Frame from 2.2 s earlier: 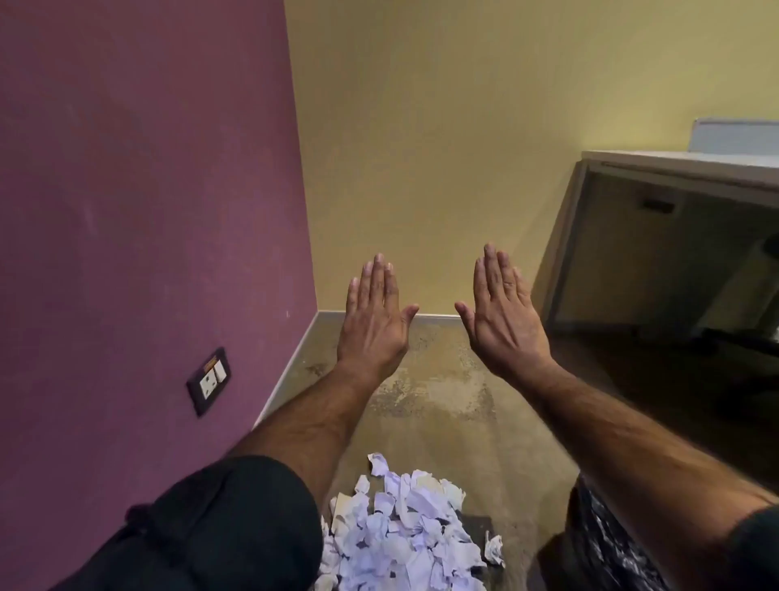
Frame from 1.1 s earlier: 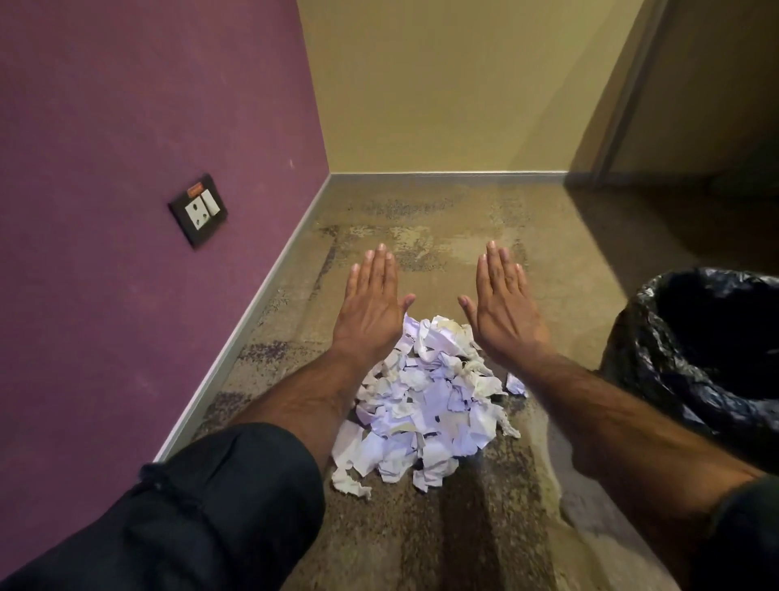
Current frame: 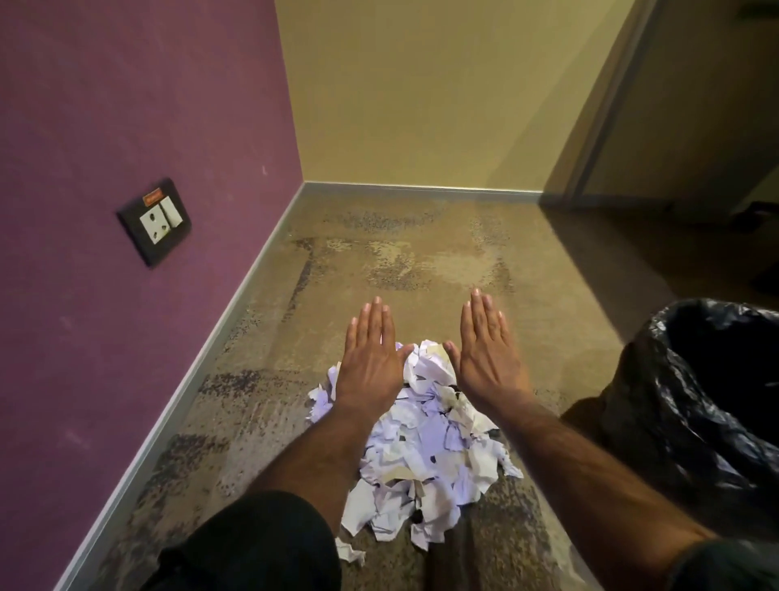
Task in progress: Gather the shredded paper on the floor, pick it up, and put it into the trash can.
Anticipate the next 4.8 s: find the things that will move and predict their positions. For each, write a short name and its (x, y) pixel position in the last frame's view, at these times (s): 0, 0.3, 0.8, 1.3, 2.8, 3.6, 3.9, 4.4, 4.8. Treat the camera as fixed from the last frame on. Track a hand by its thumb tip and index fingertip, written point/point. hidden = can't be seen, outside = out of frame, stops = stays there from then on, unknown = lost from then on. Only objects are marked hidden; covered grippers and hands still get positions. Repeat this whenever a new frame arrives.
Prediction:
shredded white paper scraps: (416, 448) (416, 448) (432, 429) (435, 424) outside (419, 457) stops
left hand: (409, 341)/(381, 304) (408, 393)/(387, 360) (413, 448)/(417, 395) (394, 400)/(406, 399) outside (741, 300)/(732, 264) (685, 275)/(663, 219) (510, 302)/(488, 246) (434, 362)/(409, 315)
right hand: (448, 337)/(473, 301) (443, 388)/(460, 355) (437, 443)/(433, 396) (444, 406)/(434, 381) outside (739, 294)/(747, 271) (692, 268)/(707, 234) (525, 300)/(544, 265) (458, 364)/(474, 332)

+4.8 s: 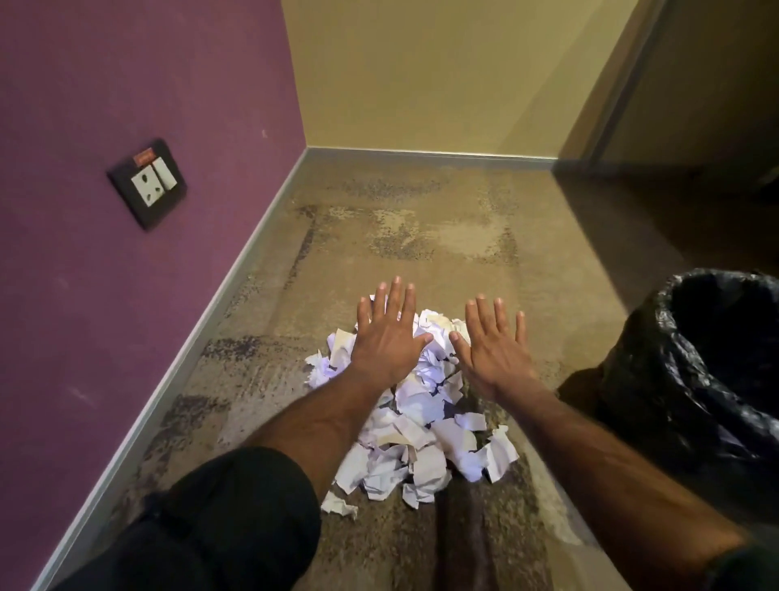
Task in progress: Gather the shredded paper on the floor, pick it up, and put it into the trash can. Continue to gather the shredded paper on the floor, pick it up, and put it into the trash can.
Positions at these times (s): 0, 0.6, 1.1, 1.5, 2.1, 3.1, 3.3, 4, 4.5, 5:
shredded white paper scraps: (411, 417) (404, 405) (397, 395) (398, 392) (427, 328) (744, 290) (772, 299) (441, 428) stops
left hand: (431, 330)/(408, 283) (395, 394)/(363, 352) (363, 402)/(364, 386) (358, 394)/(370, 385) (398, 298)/(409, 298) outside outside outside outside (580, 233)/(561, 186)
right hand: (455, 333)/(473, 301) (414, 395)/(428, 357) (409, 411)/(400, 383) (418, 398)/(407, 379) (479, 324)/(468, 307) outside outside outside outside (583, 245)/(629, 212)

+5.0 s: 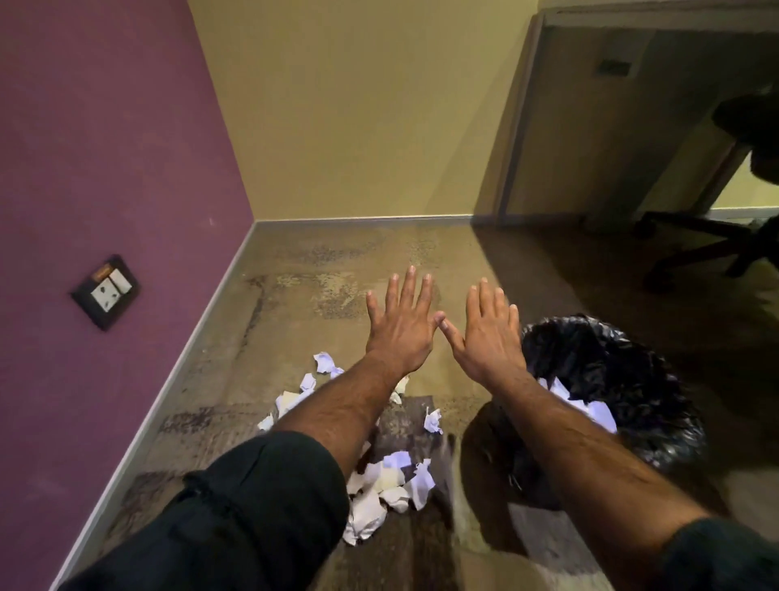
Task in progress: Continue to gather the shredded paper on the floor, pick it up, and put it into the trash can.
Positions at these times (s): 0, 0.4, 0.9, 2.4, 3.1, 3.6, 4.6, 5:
shredded white paper scraps: (377, 475) (377, 475) (348, 438) (354, 432) (374, 363) (495, 303) (581, 407) (581, 407)
left hand: (438, 310)/(425, 275) (370, 370)/(362, 339) (349, 421)/(335, 366) (334, 422)/(344, 410) (344, 359)/(359, 348) (452, 296)/(478, 292) (607, 312)/(615, 269) (595, 311)/(583, 248)
right hand: (443, 317)/(477, 287) (394, 367)/(420, 336) (365, 425)/(389, 372) (372, 419)/(359, 404) (395, 356)/(378, 346) (525, 304)/(506, 293) (648, 309)/(643, 280) (605, 304)/(662, 256)

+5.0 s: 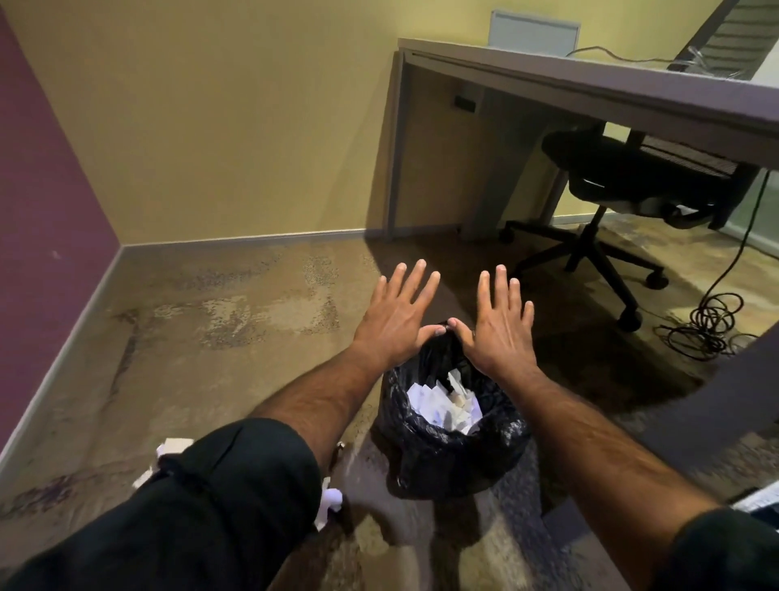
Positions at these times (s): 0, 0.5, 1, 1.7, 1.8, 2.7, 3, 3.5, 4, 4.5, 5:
shredded white paper scraps: (444, 406) (444, 406) (444, 406) (444, 406) (226, 532) (226, 520) (229, 509) (237, 502) (245, 412) (353, 332) (456, 326)
left hand: (444, 325)/(432, 272) (357, 321)/(332, 272) (225, 372)/(197, 326) (207, 464)/(179, 437) (204, 465)/(176, 444) (242, 496)/(228, 463) (239, 507)/(235, 473) (231, 499)/(242, 482) (229, 422)/(238, 419) (346, 337)/(355, 335) (457, 338)/(457, 326)
right hand: (452, 318)/(489, 275) (368, 322)/(406, 278) (275, 368)/(307, 324) (290, 449)/(313, 407) (287, 455)/(313, 414) (248, 495)/(247, 458) (252, 501)/(245, 460) (246, 499)/(243, 484) (251, 421)/(250, 417) (366, 339)/(366, 336) (459, 333)/(464, 320)

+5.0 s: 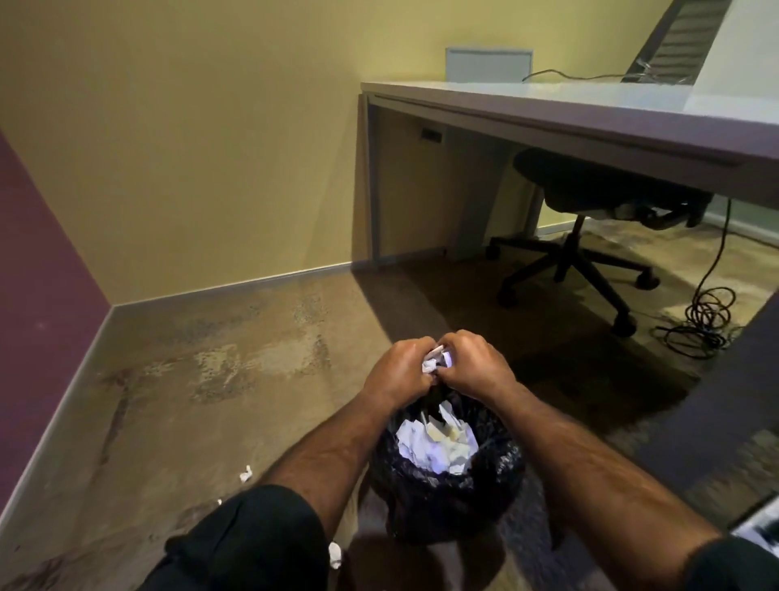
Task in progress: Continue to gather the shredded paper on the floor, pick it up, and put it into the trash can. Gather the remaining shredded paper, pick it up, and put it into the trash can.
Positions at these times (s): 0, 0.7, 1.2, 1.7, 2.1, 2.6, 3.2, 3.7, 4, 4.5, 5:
shredded white paper scraps: (436, 359) outside outside outside outside outside outside outside outside (260, 534) (390, 423)
left hand: (434, 375)/(433, 362) (431, 366)/(427, 324) (337, 384)/(320, 331) (261, 456)/(242, 410) (267, 493)/(255, 466) (243, 506)/(233, 495) outside/(240, 548) outside/(251, 577) outside/(251, 580) (260, 523)/(266, 516) (383, 417)/(386, 412)
right hand: (435, 370)/(440, 355) (433, 352)/(452, 314) (338, 363)/(364, 331) (281, 442)/(305, 407) (298, 513)/(325, 481) (263, 538)/(293, 512) outside/(267, 539) outside/(258, 562) outside/(250, 562) (269, 526)/(275, 484) (392, 423)/(392, 382)

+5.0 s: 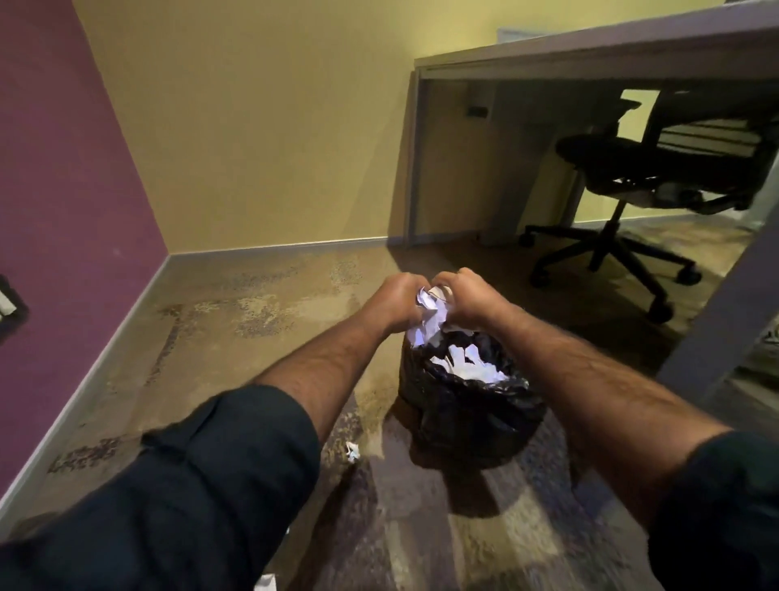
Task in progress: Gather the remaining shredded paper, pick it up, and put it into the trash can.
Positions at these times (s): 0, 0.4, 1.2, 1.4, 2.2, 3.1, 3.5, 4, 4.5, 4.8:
shredded white paper scraps: (430, 313) (477, 323) (471, 367) (471, 367) (471, 367) (471, 367) (239, 527) (219, 532) (228, 529) (220, 535)
left hand: (423, 315)/(425, 310) (480, 329)/(482, 307) (449, 324)/(440, 272) (415, 320)/(403, 268) (251, 375)/(237, 322) (253, 455)/(259, 419) (249, 460)/(261, 443) (240, 469)/(242, 447) (250, 459)/(246, 452) (234, 477)/(227, 475)
right hand: (430, 321)/(432, 290) (481, 329)/(479, 290) (457, 313)/(480, 276) (429, 308)/(453, 271) (289, 355)/(316, 328) (320, 438)/(348, 413) (297, 455)/(328, 428) (266, 480)/(267, 458) (281, 471)/(302, 454) (260, 503)/(289, 484)

